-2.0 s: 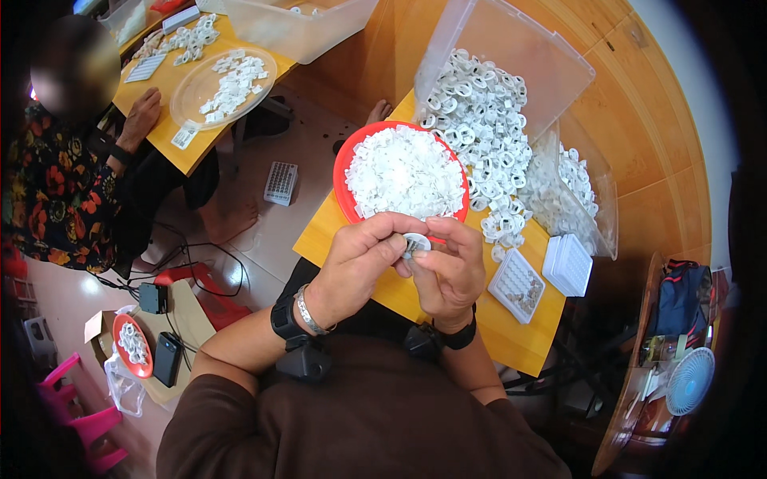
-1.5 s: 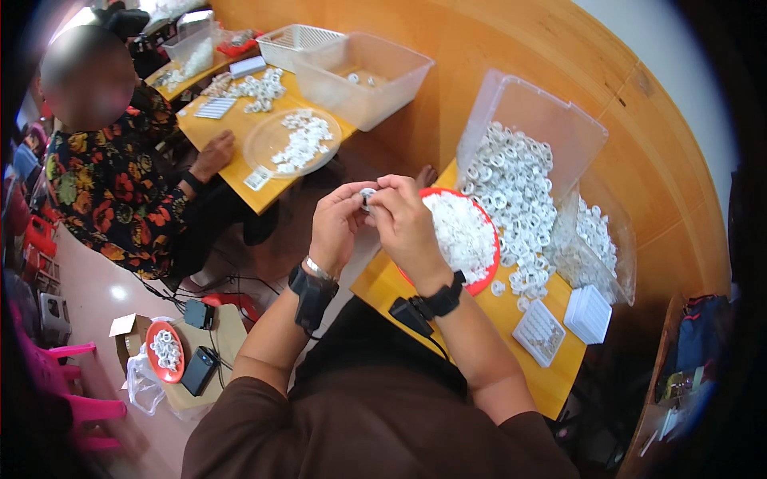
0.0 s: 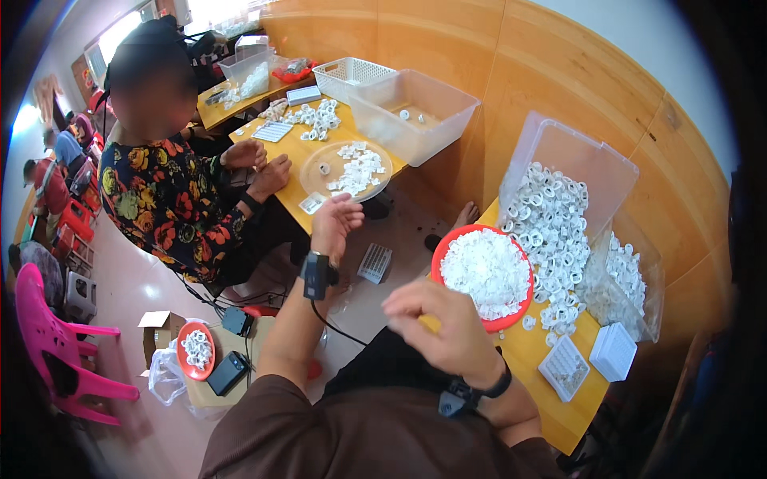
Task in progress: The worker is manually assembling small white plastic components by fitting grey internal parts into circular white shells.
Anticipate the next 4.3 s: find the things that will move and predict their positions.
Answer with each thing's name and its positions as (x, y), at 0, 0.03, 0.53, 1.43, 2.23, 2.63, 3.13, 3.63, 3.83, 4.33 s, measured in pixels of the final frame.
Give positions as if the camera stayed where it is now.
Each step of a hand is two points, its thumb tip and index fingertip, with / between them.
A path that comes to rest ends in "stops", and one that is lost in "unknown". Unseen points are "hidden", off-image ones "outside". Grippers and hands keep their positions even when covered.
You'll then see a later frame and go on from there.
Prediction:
left hand: (339, 202)/(344, 194) (342, 209)/(349, 201) (424, 260)/(429, 249) (425, 284)/(422, 257) (433, 291)/(435, 267) (433, 293)/(437, 271) (431, 292)/(437, 271) (431, 293)/(437, 275) (432, 294)/(439, 276) (426, 292)/(426, 268)
right hand: (400, 317)/(397, 306) (394, 340)/(392, 325) outside (473, 463)/(480, 445) (459, 469)/(471, 450) (449, 440)/(461, 429) (539, 320)/(542, 321) (526, 320)/(531, 319) (527, 317)/(528, 310) (523, 320)/(514, 302)

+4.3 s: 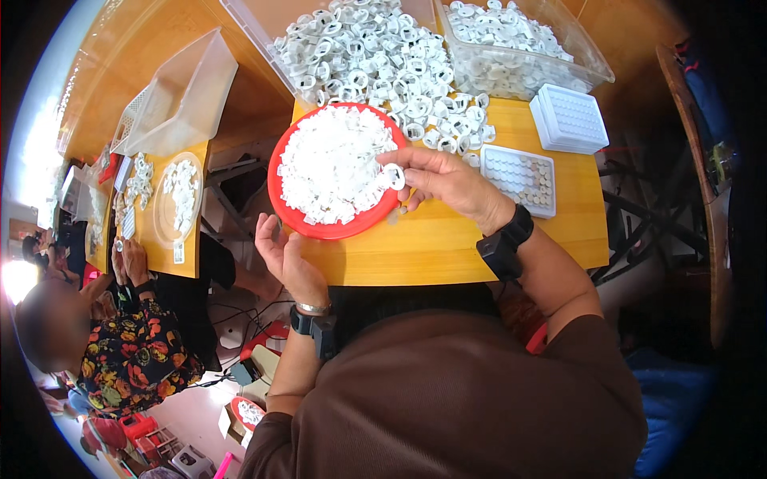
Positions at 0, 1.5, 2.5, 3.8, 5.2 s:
round white plastic shell: (393, 176) (372, 220) (374, 228) (318, 225) (377, 236)
small metal button cell: (404, 210) hidden hidden (402, 208) (378, 236)
left hand: (294, 236)/(275, 217) (353, 223)/(367, 204) (355, 237)/(366, 210) (299, 229)/(313, 217) (366, 233)/(378, 224)
right hand: (404, 179)/(381, 167) (384, 233)/(368, 205) (383, 241)/(379, 213) (410, 205)/(413, 201) (395, 231)/(393, 229)

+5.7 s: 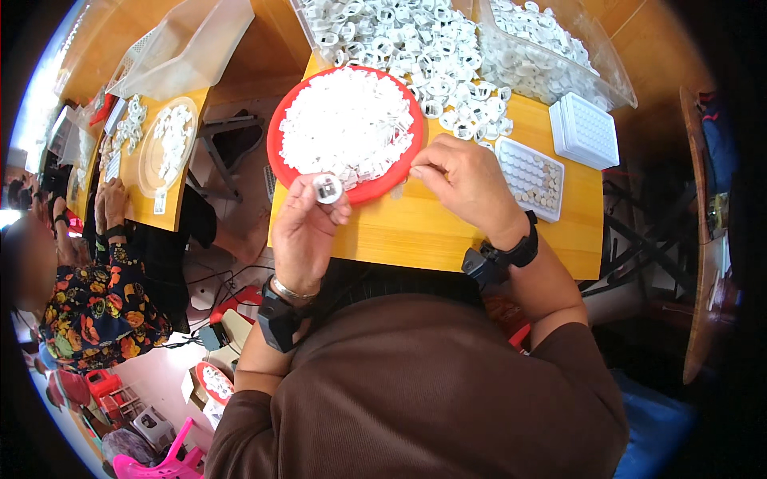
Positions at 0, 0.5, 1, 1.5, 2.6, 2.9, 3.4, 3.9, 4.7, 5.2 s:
round white plastic shell: (327, 188) (321, 191) (317, 190) (325, 192) (381, 193) (379, 192) (379, 196) (384, 185) (391, 191) (358, 196)
left hand: (309, 188)/(331, 182) (301, 191)/(323, 186) (297, 190)/(318, 186) (303, 191)/(325, 185) (359, 190)/(380, 182) (358, 187)/(379, 180) (362, 189)/(381, 183) (368, 184)/(387, 173) (375, 187)/(391, 179) (340, 193)/(359, 189)
right hand: (419, 171)/(419, 168) (404, 188)/(420, 181) (406, 180)/(420, 174) (414, 176)/(422, 173) (397, 190)/(397, 182) (395, 192)/(396, 181) (398, 193)/(391, 187) (395, 182)/(396, 176) (395, 186)/(398, 183) (421, 154)/(420, 150)

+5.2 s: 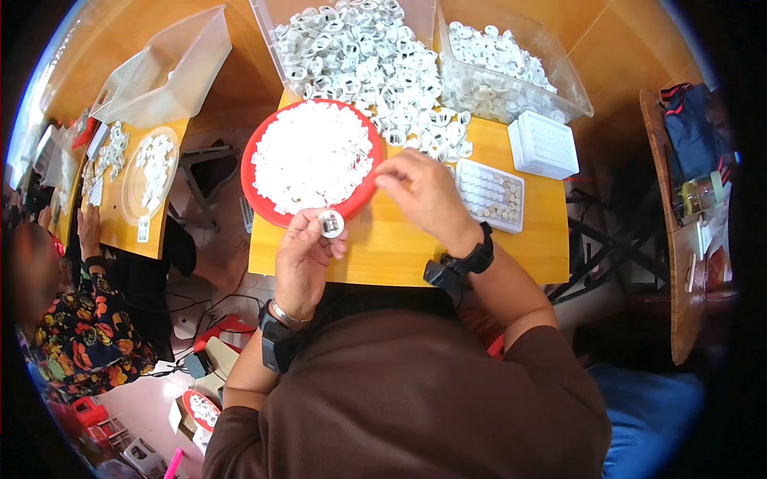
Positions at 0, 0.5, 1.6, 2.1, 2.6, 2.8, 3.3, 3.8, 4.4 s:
round white plastic shell: (330, 223) (301, 225) (319, 229) (323, 238) (321, 241) (317, 238) (326, 226) (330, 227) (333, 233)
small white plastic cover: hidden (406, 148) (347, 179) (326, 220) (337, 226) (333, 223) (332, 218) (330, 222) (331, 228)
left hand: (313, 221)/(329, 216) (283, 225)/(302, 219) (297, 226)/(318, 221) (301, 231)/(323, 226) (298, 230)/(326, 231) (294, 227)/(322, 226) (308, 220)/(324, 215) (312, 220)/(332, 215) (317, 225)/(333, 219)
right hand: (385, 181)/(385, 177) (416, 152)/(417, 149) (353, 179)/(346, 179) (337, 222)/(327, 215) (340, 228)/(326, 222) (336, 219)/(329, 218) (336, 217)/(337, 216) (338, 218)/(340, 215) (341, 227)/(342, 221)

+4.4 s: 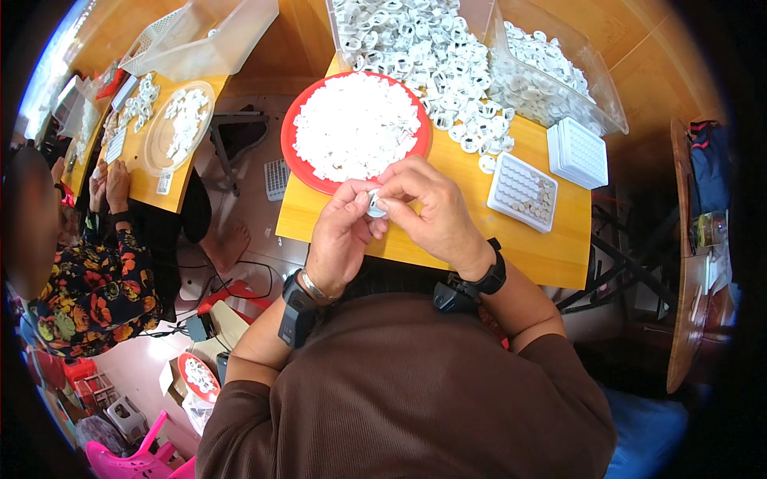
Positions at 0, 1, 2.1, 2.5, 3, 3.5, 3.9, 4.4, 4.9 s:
round white plastic shell: (376, 204) (381, 203) (386, 200) (384, 199) (393, 208) (391, 206) (388, 211) (383, 203) (375, 214)
left hand: (360, 194)/(377, 190) (370, 209)/(383, 181) (376, 219)/(388, 180) (377, 221)/(385, 178) (379, 231)/(391, 189) (384, 222)/(396, 188) (376, 225)/(390, 190) (381, 215)/(391, 195) (365, 218)/(380, 209)
right hand: (386, 199)/(388, 193) (385, 207)/(394, 204) (387, 206)/(394, 198) (393, 202)/(397, 191) (402, 204)/(408, 203) (399, 207)/(401, 201) (394, 213)/(404, 211) (396, 207)/(399, 202) (381, 220)/(387, 208)

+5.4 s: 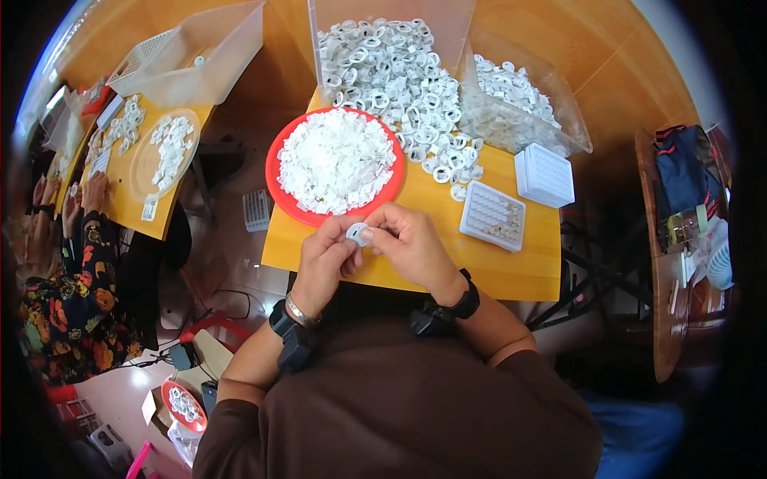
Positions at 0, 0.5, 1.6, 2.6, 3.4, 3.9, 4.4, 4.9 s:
round white plastic shell: (358, 234) (359, 232) (374, 247) (404, 254) (398, 253) (397, 257) (368, 229) (392, 215)
left hand: (348, 243)/(363, 225) (353, 243)/(366, 221) (364, 246)/(371, 238) (333, 236)/(312, 199) (330, 237)/(310, 201) (319, 244)/(302, 207) (364, 235)/(366, 219) (379, 217)/(383, 211)
right hand: (364, 233)/(369, 233) (360, 233)/(365, 227) (376, 235)/(382, 239) (406, 244)/(410, 251) (401, 245)/(404, 251) (402, 246)/(394, 249) (382, 218)/(387, 217) (401, 224)/(406, 211)

